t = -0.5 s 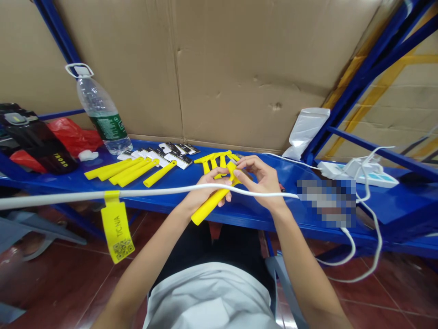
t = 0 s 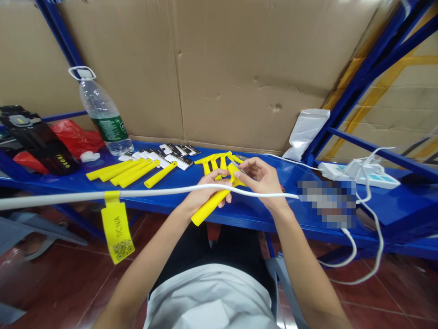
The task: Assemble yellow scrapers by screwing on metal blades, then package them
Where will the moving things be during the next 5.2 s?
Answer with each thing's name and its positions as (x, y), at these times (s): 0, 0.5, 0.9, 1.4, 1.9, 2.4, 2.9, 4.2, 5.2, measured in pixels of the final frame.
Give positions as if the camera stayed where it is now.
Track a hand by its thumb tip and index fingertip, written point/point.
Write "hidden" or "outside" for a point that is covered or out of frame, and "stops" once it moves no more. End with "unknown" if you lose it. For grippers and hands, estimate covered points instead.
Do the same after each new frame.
yellow scraper with blade: (216, 197) (208, 186) (207, 184) (206, 184) (208, 186) stops
red and black screwdriver: hidden (263, 171) (272, 180) (303, 147) (313, 157) (285, 162) (282, 162) (271, 158) (272, 159)
left hand: (235, 182)/(230, 175) (217, 168)/(210, 160) (214, 167)/(207, 158) (214, 167)/(206, 160) (218, 168)/(211, 161) (219, 169)/(214, 162) (219, 169)/(214, 162) (218, 169)/(211, 164) (218, 169)/(210, 164)
right hand: (233, 173)/(241, 169) (259, 165)/(263, 164) (271, 186)/(277, 187) (299, 150)/(312, 144) (323, 149)/(339, 152) (284, 156)/(300, 152) (278, 157)/(295, 152) (263, 167)/(284, 143) (260, 164)/(284, 145)

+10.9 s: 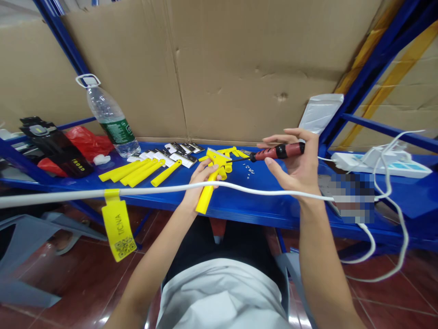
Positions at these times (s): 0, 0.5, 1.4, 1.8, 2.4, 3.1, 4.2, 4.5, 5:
red and black screwdriver: (272, 153) (272, 152) (271, 152) (271, 152) (270, 152) (269, 153) (270, 152) (270, 153) (294, 144)
right hand: (262, 163)/(285, 135) (262, 161)/(286, 135) (258, 163)/(283, 134) (259, 165)/(283, 134) (260, 165)/(282, 134) (260, 164)/(281, 134) (258, 166)/(279, 139) (258, 163)/(279, 141) (288, 149)/(319, 133)

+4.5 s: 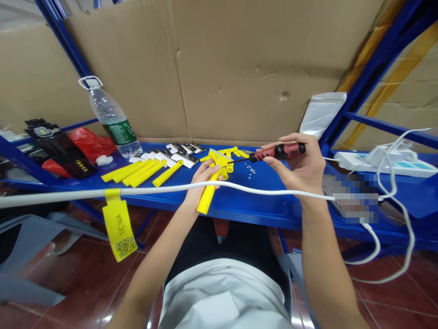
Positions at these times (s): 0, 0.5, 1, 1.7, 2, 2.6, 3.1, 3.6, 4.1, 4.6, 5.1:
red and black screwdriver: (272, 153) (296, 144) (312, 143) (282, 154) (282, 154) (278, 154) (274, 155) (275, 154) (273, 155) stops
right hand: (259, 163)/(280, 141) (290, 149)/(321, 133) (305, 141)/(339, 132) (267, 160)/(300, 146) (266, 161)/(298, 146) (265, 162)/(295, 140) (261, 162)/(282, 146) (265, 164)/(288, 143) (265, 166)/(286, 145) (261, 165)/(286, 144) (258, 166)/(282, 144)

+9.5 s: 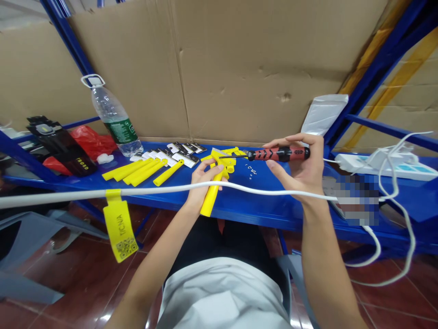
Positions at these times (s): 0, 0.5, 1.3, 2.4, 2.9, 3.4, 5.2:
red and black screwdriver: (272, 154) (275, 154) (273, 155) (272, 155) (270, 156) (268, 156) (281, 163)
right hand: (261, 168)/(288, 143) (265, 165)/(291, 144) (264, 167)/(287, 143) (261, 167)/(285, 142) (260, 164)/(280, 145) (263, 164)/(280, 147) (266, 168)/(301, 171)

